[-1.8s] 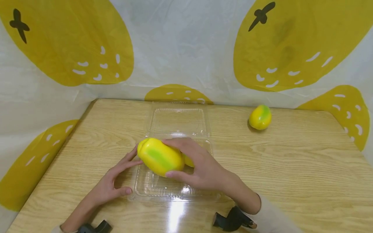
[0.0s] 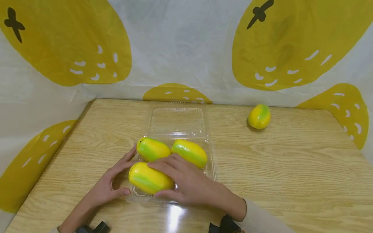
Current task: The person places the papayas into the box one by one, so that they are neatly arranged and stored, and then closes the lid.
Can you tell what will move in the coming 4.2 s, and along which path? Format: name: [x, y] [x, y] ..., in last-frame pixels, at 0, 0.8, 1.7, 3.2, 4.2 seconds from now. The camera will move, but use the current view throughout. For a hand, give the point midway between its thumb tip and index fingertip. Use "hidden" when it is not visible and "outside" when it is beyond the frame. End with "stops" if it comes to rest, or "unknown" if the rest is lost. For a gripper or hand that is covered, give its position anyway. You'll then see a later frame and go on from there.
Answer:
right hand: [154, 182] [154, 184] [156, 180] [184, 147] [229, 116]

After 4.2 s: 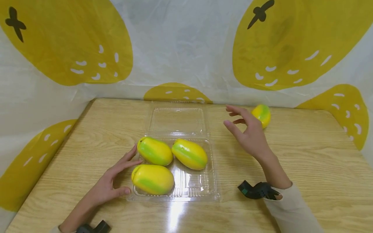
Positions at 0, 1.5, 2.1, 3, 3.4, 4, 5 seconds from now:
yellow-green papaya: [261, 116] [260, 116] [258, 116] [254, 119] [254, 120] [252, 119] [242, 115]
right hand: [230, 115] [270, 109] [268, 111] [263, 112] [262, 114] [261, 115] [251, 113]

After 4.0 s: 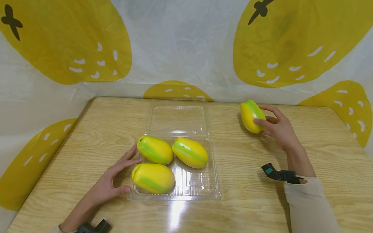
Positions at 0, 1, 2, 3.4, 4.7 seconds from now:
yellow-green papaya: [253, 117] [243, 113] [224, 123] [196, 151] [190, 175]
right hand: [262, 113] [252, 111] [232, 120] [202, 150] [194, 180]

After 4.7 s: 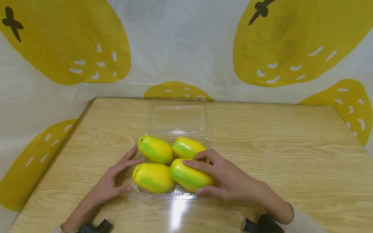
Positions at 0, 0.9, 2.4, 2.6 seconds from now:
left hand: [141, 175] [141, 176] [131, 115] unknown
right hand: [195, 180] [195, 177] [222, 111] unknown

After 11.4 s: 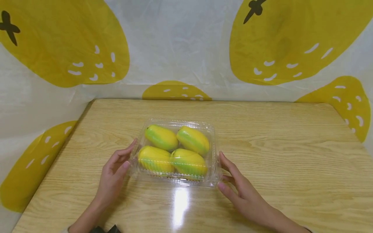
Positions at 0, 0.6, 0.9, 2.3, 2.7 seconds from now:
left hand: [133, 155] [136, 155] [137, 156] [140, 158] [141, 158]
right hand: [224, 169] [225, 166] [225, 164] [223, 158] [223, 158]

